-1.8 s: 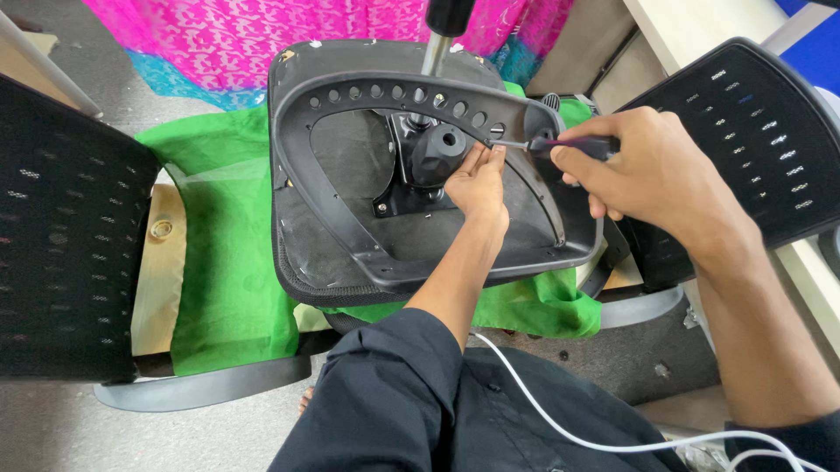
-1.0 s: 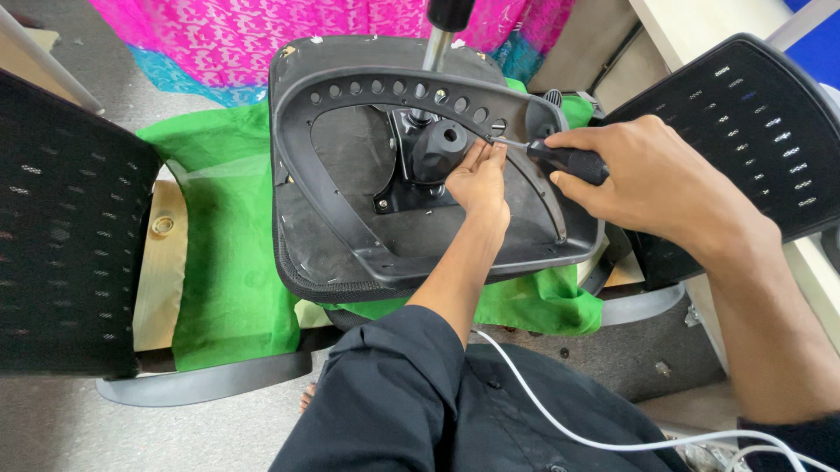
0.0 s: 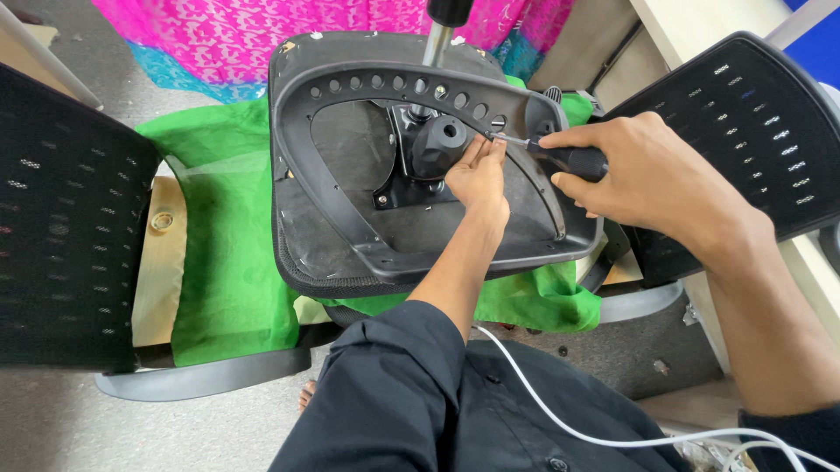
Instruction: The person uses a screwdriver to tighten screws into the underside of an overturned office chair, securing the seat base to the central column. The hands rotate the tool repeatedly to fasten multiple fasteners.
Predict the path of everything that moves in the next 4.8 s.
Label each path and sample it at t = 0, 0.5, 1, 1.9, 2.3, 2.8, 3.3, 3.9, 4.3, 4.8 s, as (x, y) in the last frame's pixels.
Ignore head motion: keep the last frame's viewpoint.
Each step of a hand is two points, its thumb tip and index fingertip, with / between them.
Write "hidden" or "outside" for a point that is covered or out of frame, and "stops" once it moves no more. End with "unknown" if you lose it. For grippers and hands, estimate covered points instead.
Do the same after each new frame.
right hand: (563, 179)/(547, 139) (564, 159)/(561, 139) (557, 163)/(552, 126) (565, 173)/(556, 129) (560, 158)/(560, 133) (563, 171)/(550, 131) (559, 158)/(560, 142) (563, 173)/(549, 131) (552, 148)/(560, 137) (550, 160)/(561, 132)

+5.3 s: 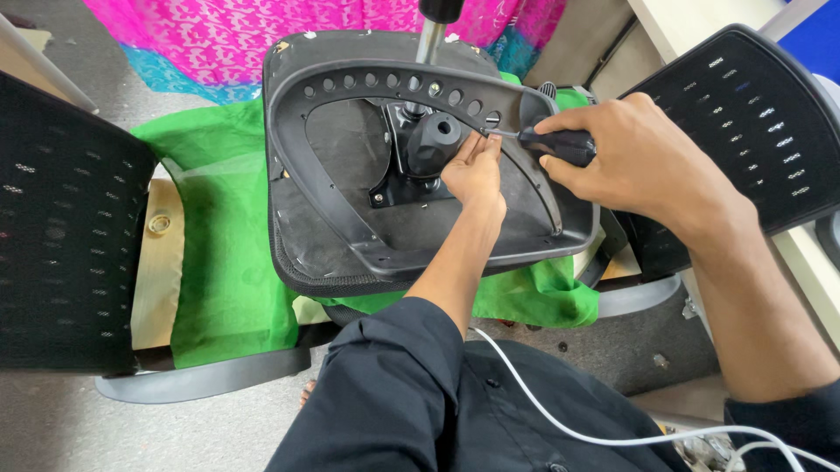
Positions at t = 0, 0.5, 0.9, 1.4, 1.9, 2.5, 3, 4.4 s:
right hand: (547, 160)/(546, 126) (564, 126)/(575, 135) (550, 166)/(555, 122) (564, 153)/(566, 119) (567, 118)/(572, 124) (574, 166)/(562, 123) (556, 151)/(557, 128) (548, 167)/(561, 128)

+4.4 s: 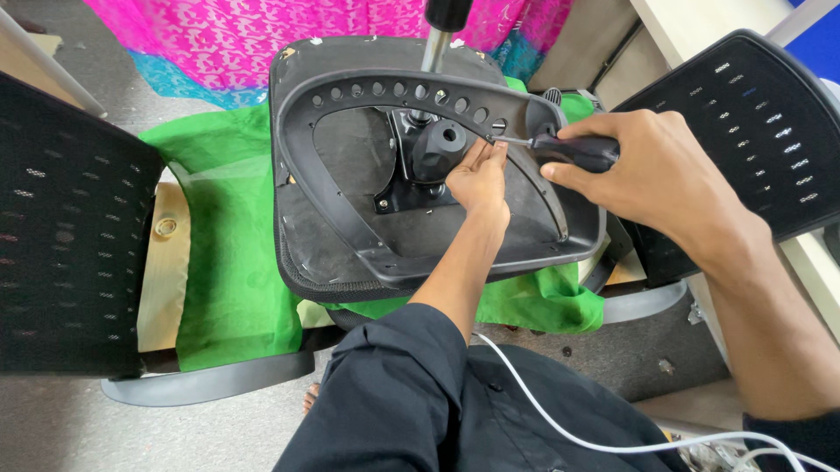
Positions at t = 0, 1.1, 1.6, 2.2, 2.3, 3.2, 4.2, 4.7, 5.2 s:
black-handled screwdriver: (558, 148) (549, 147) (554, 164) (548, 148) (548, 146) (559, 159) (551, 155) (556, 164) (545, 219)
left hand: (504, 144)/(491, 133) (504, 146)/(491, 137) (504, 146)/(491, 137) (505, 146)/(490, 136) (504, 145)/(489, 137) (504, 144)/(491, 135) (503, 146)/(490, 136) (502, 146)/(496, 139) (444, 192)/(446, 186)
right hand: (552, 173)/(566, 134) (568, 135)/(573, 144) (559, 208)/(567, 156) (551, 161)/(550, 139) (555, 158)/(558, 140) (563, 186)/(569, 132) (565, 145)/(577, 186) (578, 165)/(568, 183) (565, 238)/(556, 226)

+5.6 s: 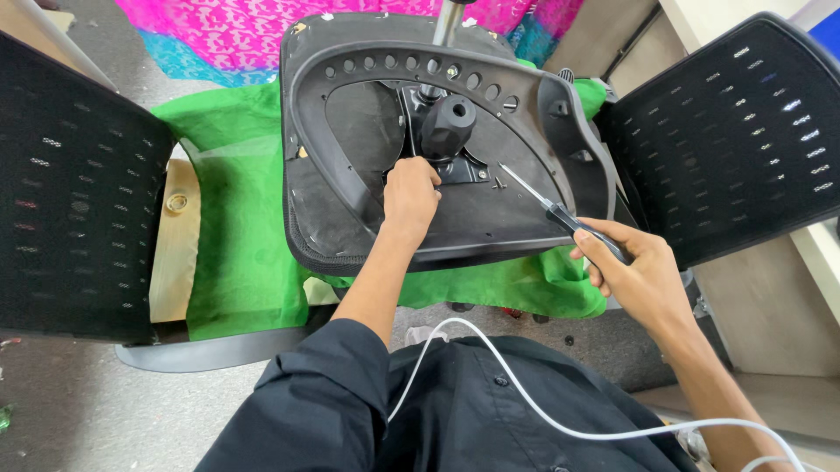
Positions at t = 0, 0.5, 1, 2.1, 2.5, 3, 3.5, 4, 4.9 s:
black-handled screwdriver: (562, 216) (549, 231) (546, 226) (540, 237) (545, 235) (515, 198) (474, 162) (419, 139) (406, 135)
small dark screw: hidden hidden (455, 190) (451, 204) (451, 194) (418, 157) (366, 118) (324, 99) (319, 101)
left hand: (434, 193)/(434, 181) (440, 182)/(442, 177) (451, 188)/(447, 192) (441, 197)/(440, 198) (440, 196)/(436, 183) (303, 131)/(297, 121) (330, 113)/(311, 96) (338, 116)/(324, 96) (339, 118)/(323, 98)
right hand: (582, 238)/(576, 224) (561, 248)/(558, 236) (575, 233)/(560, 228) (569, 252)/(557, 236) (574, 251)/(562, 232) (536, 220)/(538, 202) (488, 181)/(497, 155) (424, 163)/(434, 128) (413, 160)/(420, 123)

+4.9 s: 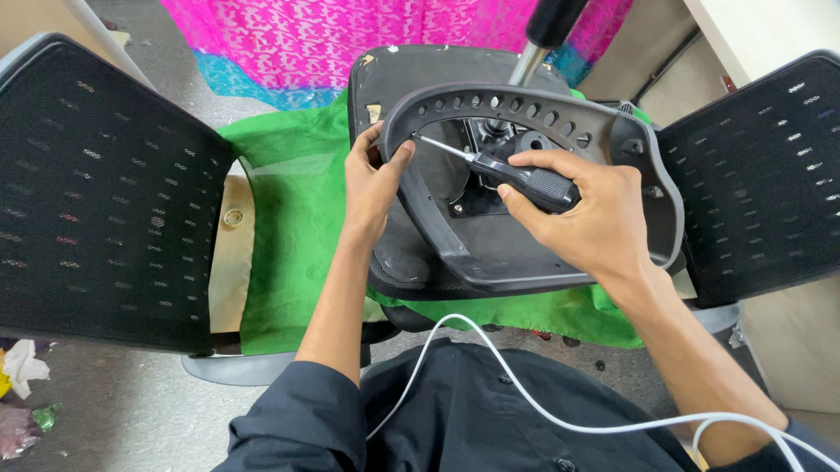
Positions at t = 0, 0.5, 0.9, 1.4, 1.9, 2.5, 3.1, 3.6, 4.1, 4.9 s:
black-handled screwdriver: (501, 170) (505, 169) (502, 174) (480, 199) (477, 197) (469, 193) (461, 203) (473, 191) (471, 178) (470, 195)
right hand: (507, 195)/(516, 160) (509, 182)/(514, 168) (509, 194)/(533, 168) (509, 198)/(490, 198) (493, 196)/(477, 208) (476, 185)/(456, 191) (463, 181)/(447, 202) (481, 166)/(451, 185) (472, 156)/(445, 158) (466, 166)/(456, 193)

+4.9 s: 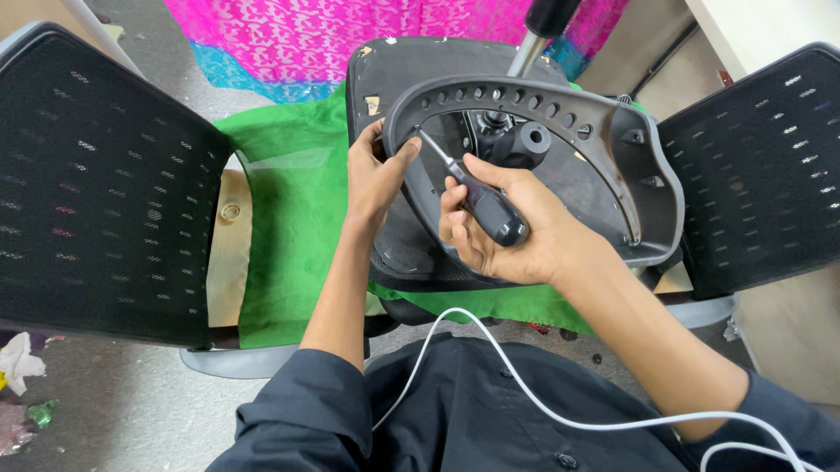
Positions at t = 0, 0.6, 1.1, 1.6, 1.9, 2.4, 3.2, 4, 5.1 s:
black-handled screwdriver: (472, 187) (474, 183) (473, 187) (473, 189) (464, 194) (457, 196) (469, 181) (471, 187) (464, 193)
left hand: (416, 141)/(402, 123) (415, 141)/(401, 123) (414, 141)/(402, 123) (416, 143)/(404, 122) (411, 136)/(393, 112) (410, 142)/(377, 110) (415, 137)/(371, 117) stops
right hand: (468, 157)/(458, 185) (477, 155)/(457, 174) (467, 156)/(457, 178) (465, 177)/(463, 168) (463, 158)/(446, 192) (452, 164)/(437, 187) (463, 139)/(445, 170) (458, 154)/(461, 163) (473, 177)/(450, 200)

